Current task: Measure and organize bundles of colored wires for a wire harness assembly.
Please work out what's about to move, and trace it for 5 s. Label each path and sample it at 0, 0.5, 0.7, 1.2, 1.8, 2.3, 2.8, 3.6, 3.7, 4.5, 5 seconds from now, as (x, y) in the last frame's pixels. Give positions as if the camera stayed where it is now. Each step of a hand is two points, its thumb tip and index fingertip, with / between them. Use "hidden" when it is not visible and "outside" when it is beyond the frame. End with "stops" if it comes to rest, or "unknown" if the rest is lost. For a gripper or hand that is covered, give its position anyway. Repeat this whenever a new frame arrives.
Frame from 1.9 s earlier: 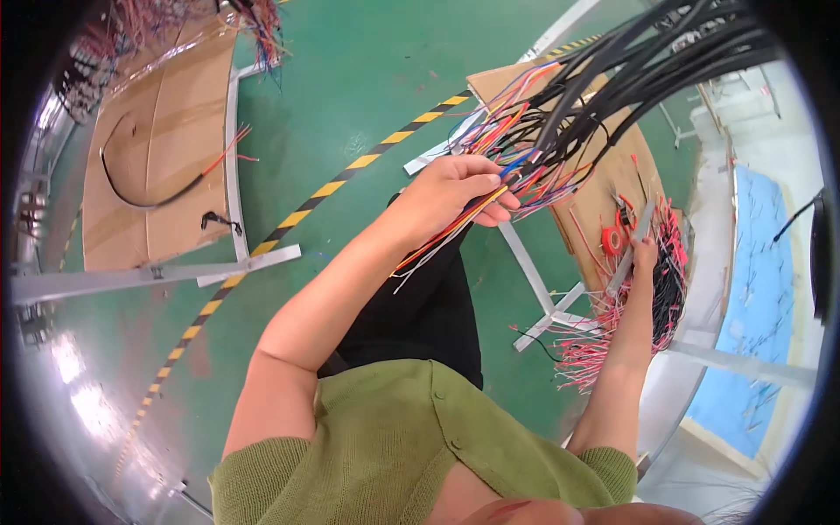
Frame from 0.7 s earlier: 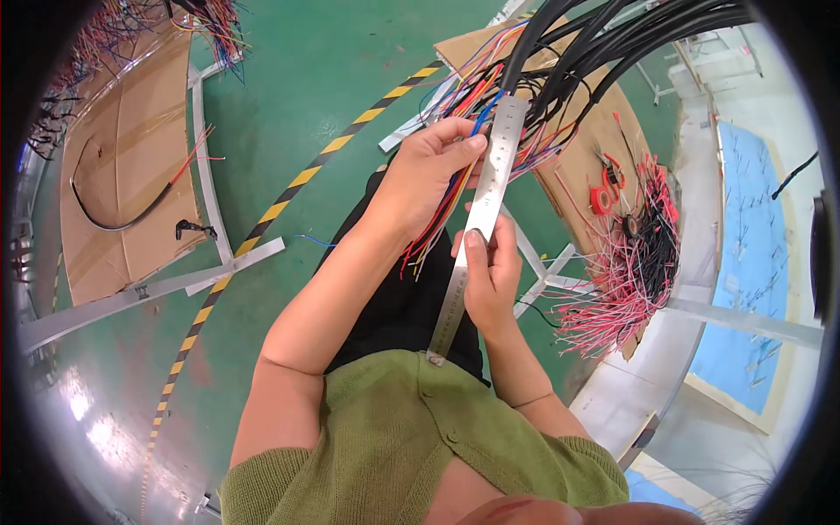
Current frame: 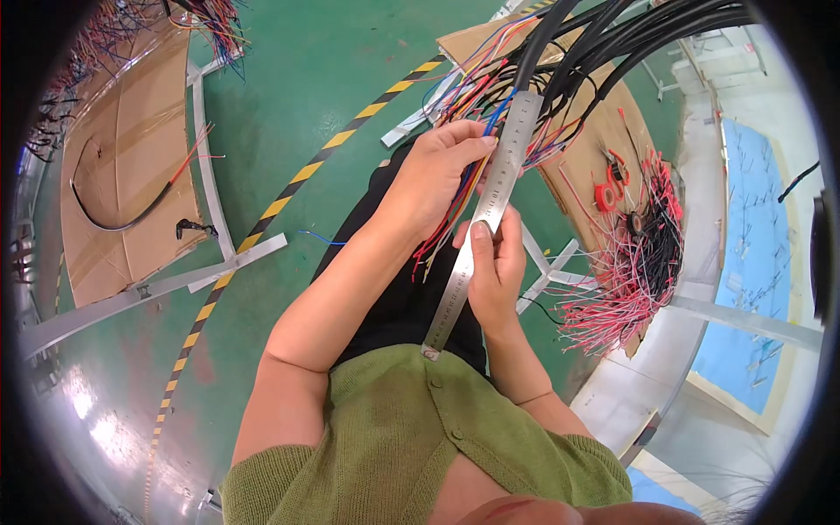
steel ruler: (487, 218) (490, 218) (490, 219) (490, 219) (619, 204) stops
black-sleeved bundle of colored wires: (493, 125) (500, 132) (500, 132) (501, 133) (504, 135) (505, 138) (501, 143) (494, 145) (494, 146) (479, 147) (498, 159)
left hand: (487, 133)/(497, 136) (494, 138)/(511, 142) (489, 137)/(514, 144) (495, 134)/(508, 145) (487, 138)/(508, 151) (492, 139)/(511, 151) (488, 144)/(503, 154) (484, 152)/(502, 162) (482, 152)/(503, 166) (472, 152)/(484, 171) (486, 163)/(502, 181)
right hand: (478, 224)/(480, 192) (483, 224)/(484, 193) (482, 224)/(483, 193) (481, 226)/(480, 198) (623, 182)/(626, 181) (528, 143)/(511, 133) (510, 148)/(498, 140) (503, 146)/(490, 142) (500, 148)/(487, 144) (631, 220)/(633, 220) (614, 200)/(621, 199)

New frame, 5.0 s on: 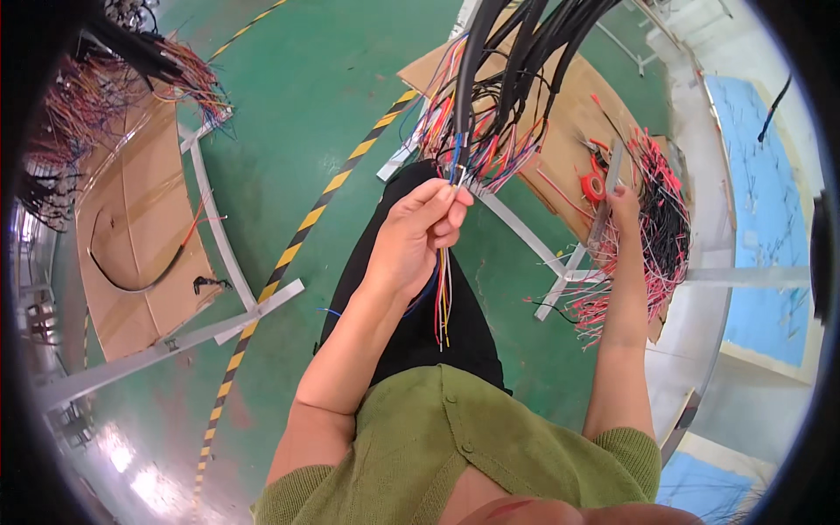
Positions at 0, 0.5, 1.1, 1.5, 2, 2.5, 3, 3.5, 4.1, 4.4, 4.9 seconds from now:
steel ruler: (606, 197) (516, 239) (484, 250) (478, 251) (476, 253) (476, 252) (475, 252) (454, 263) (444, 276) (457, 283) (455, 285)
black-sleeved bundle of colored wires: (455, 180) (457, 172) (465, 174) (468, 172) (467, 172) (466, 172) (467, 174) (465, 163) (450, 150) (454, 153) (451, 158)
left hand: (445, 187)/(463, 200) (453, 180)/(470, 187) (460, 180)/(479, 186) (463, 181)/(481, 181) (464, 179)/(481, 180) (464, 178)/(481, 184) (463, 182)/(482, 184) (461, 172)/(479, 181) (450, 160)/(472, 164) (451, 162)/(477, 161) (449, 164)/(474, 168)
right hand: (608, 190)/(615, 187) (520, 307)/(526, 272) (487, 306)/(496, 269) (479, 307)/(489, 270) (477, 304)/(486, 268) (477, 302)/(486, 266) (477, 300)/(485, 265) (474, 292)/(481, 261) (477, 304)/(464, 291) (485, 312)/(467, 302) (479, 315)/(468, 299)

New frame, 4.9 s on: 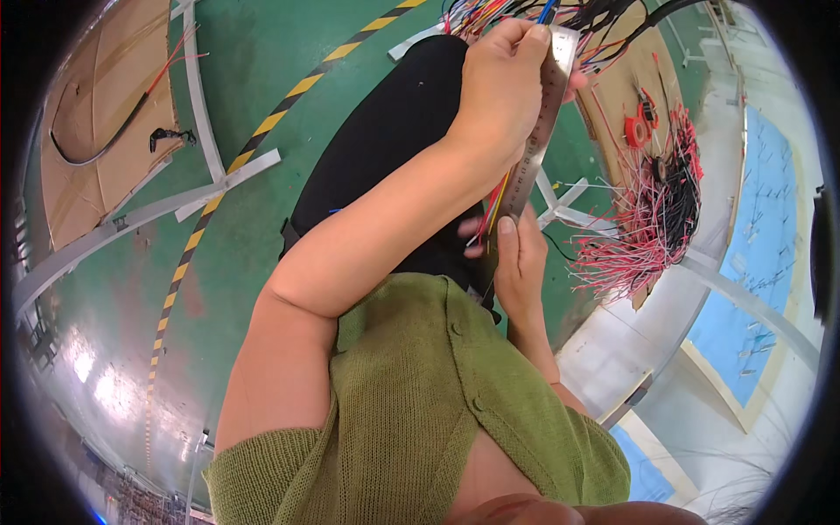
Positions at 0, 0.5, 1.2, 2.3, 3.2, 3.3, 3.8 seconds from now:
steel ruler: (529, 164) (534, 175) (535, 181) (530, 178) stops
right hand: (510, 217)/(496, 195) (544, 191)/(513, 157) (532, 200)/(492, 193) (511, 212)/(492, 180) stops

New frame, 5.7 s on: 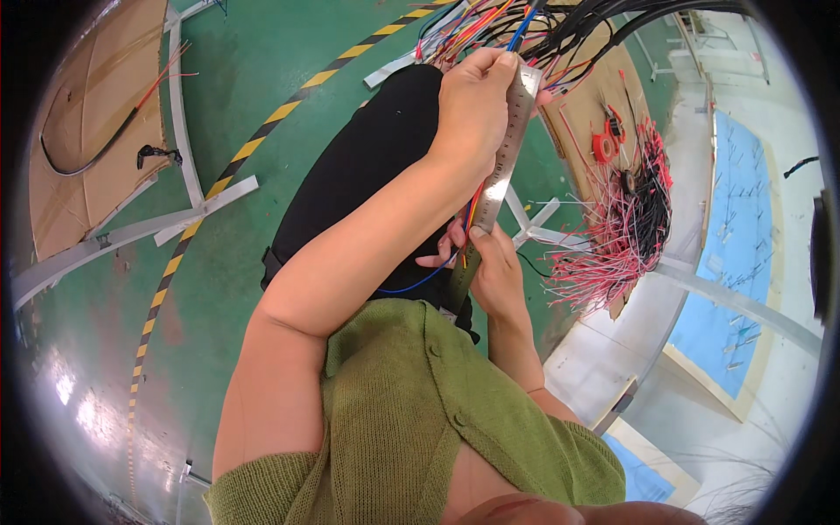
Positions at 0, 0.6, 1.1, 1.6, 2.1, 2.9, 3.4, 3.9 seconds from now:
right hand: (473, 224)/(454, 221) (475, 218)/(453, 225) (475, 217)/(450, 222) (474, 216)/(444, 211) (475, 216)/(449, 225) (478, 213)/(446, 213) (488, 207)/(468, 197) (478, 195)/(459, 189)

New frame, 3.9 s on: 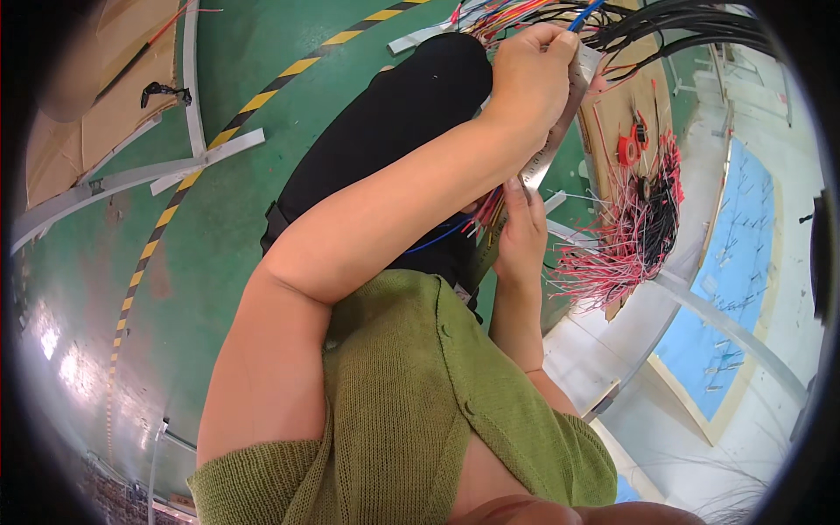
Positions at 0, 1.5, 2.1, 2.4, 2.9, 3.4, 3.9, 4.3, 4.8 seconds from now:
steel ruler: (537, 169) (534, 182) (535, 180) (531, 172) (531, 166) (531, 162) (533, 164) (515, 166) (517, 164)
black-sleeved bundle of colored wires: (574, 29) (579, 33) (578, 40) (570, 41) (560, 51) (561, 56) (562, 59) (553, 56) (562, 56)
left hand: (571, 37)/(585, 53) (574, 40)/(590, 57) (577, 48)/(588, 62) (568, 46)/(585, 63) (564, 55)/(579, 64) (565, 55)/(574, 58) (562, 57)/(562, 62) (551, 57)/(543, 57) (558, 49)/(562, 58)
right hand: (515, 175)/(493, 166) (506, 192)/(489, 197) (508, 191)/(493, 180) (498, 187)/(478, 202) (493, 185)/(473, 203) (492, 185)/(472, 201) (494, 186)/(474, 202) (492, 184)/(472, 199) (493, 185)/(467, 190)

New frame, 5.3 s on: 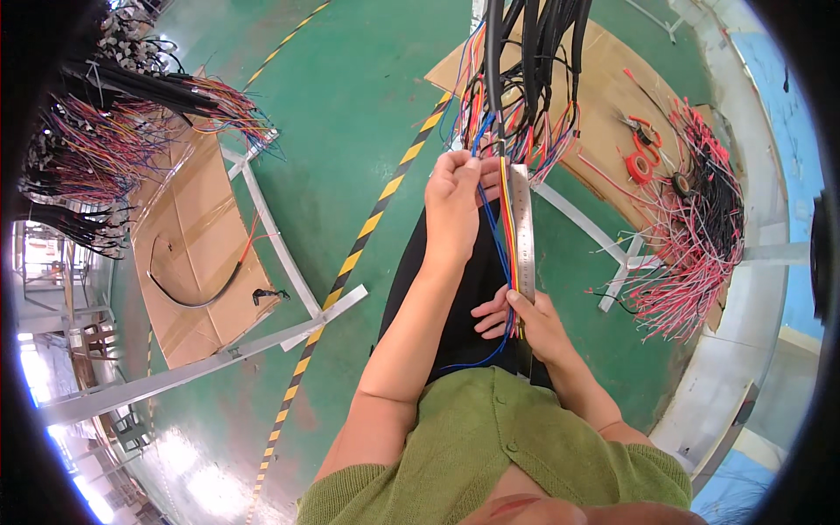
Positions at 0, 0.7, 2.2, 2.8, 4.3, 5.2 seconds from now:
steel ruler: (525, 262) (518, 258) (502, 271) (500, 268) (519, 257) (519, 261)
black-sleeved bundle of colored wires: (500, 157) (494, 155) (515, 169) (507, 174) (494, 139) (491, 142)
left hand: (473, 158)/(481, 159) (472, 157)/(477, 158) (508, 174)/(503, 177) (507, 175)/(513, 167) (487, 137)/(494, 126) (495, 142)/(496, 134)
right hand: (511, 287)/(495, 301) (506, 286)/(498, 303) (492, 288)/(490, 305) (491, 290)/(484, 303) (513, 259)/(492, 254) (496, 285)/(497, 284)

